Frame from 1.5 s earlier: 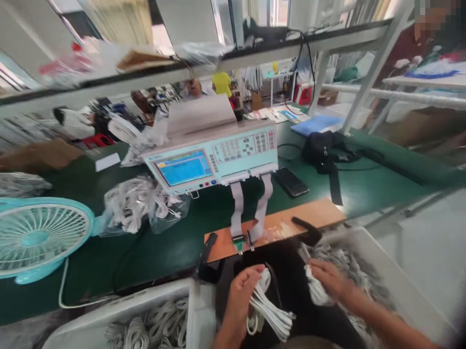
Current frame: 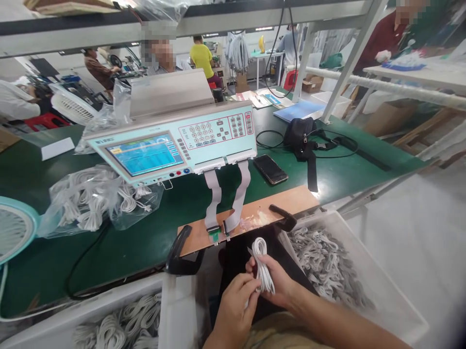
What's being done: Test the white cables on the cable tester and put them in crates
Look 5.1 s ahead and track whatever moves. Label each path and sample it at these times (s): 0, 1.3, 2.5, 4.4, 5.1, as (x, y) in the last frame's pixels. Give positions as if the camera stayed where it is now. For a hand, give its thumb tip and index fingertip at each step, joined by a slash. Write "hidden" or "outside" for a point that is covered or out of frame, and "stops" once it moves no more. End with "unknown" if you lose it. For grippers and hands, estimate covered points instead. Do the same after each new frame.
coiled white cable: (262, 267) (234, 265) (230, 264) hidden hidden
coiled white cable: hidden (226, 294) (226, 294) (241, 295) (248, 266)
left hand: (253, 293)/(263, 282) (225, 252)/(226, 250) (217, 249)/(223, 258) (228, 247)/(236, 258) (253, 297)/(250, 282)
right hand: (257, 254)/(252, 263) (228, 244)/(232, 254) (224, 243)/(222, 249) (266, 272)/(265, 279) (242, 264)/(245, 262)

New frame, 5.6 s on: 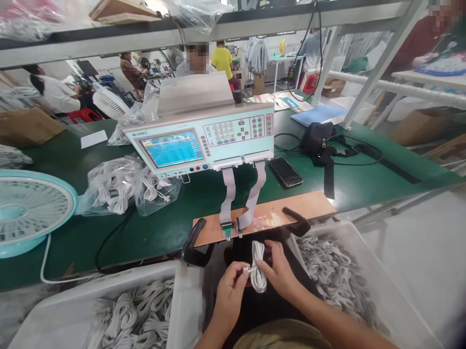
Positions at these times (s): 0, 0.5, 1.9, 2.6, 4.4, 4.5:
coiled white cable: (258, 268) (251, 265) (244, 259) (241, 261) (238, 255) hidden
right hand: (260, 261)/(260, 250) (248, 249)/(248, 258) (237, 238)/(236, 246) (237, 239)/(237, 247) (236, 244)/(236, 250) (237, 241)/(240, 248)

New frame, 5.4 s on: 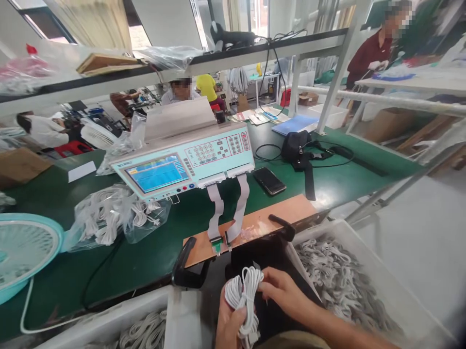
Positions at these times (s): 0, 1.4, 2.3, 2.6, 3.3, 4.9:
coiled white cable: (251, 296) (239, 280) (230, 271) (229, 271) stops
coiled white cable: (235, 296) hidden (219, 284) (216, 283) (217, 284) (213, 282)
right hand: (258, 285)/(258, 290) (237, 259)/(237, 267) (225, 252)/(231, 264) stops

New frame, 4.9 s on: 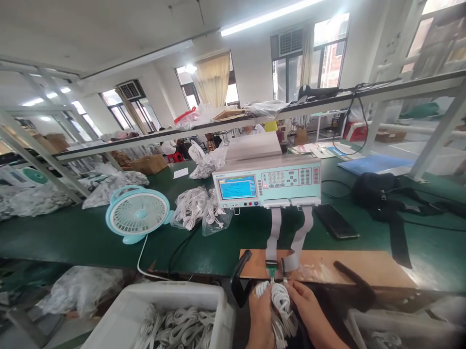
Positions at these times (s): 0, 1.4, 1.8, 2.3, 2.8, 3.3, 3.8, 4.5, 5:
coiled white cable: (268, 305) hidden hidden hidden (289, 316) (286, 302) (286, 304) (286, 305) (282, 305)
left hand: (275, 280)/(275, 283) (255, 259)/(251, 255) (270, 289)/(270, 286) (252, 258)/(250, 253) (283, 297)/(279, 299) (277, 289)/(282, 300) (273, 286)/(275, 300) (178, 329)/(179, 315) outside

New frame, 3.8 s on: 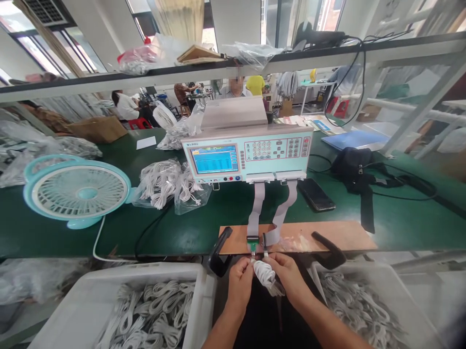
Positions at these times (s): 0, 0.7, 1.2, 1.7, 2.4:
coiled white cable: (267, 276) (266, 277) (263, 279) (263, 278) (289, 312)
bunch of coiled white cables: hidden hidden (122, 345) (107, 344) (263, 343)
left hand: (254, 260)/(256, 272) (152, 309)/(153, 296) outside/(121, 342) (95, 329)/(113, 312) (252, 302)/(267, 288)
right hand: (265, 258)/(265, 266) (262, 262)/(264, 259) (259, 258)/(260, 263) (262, 258)/(262, 263) (288, 286)/(296, 298)

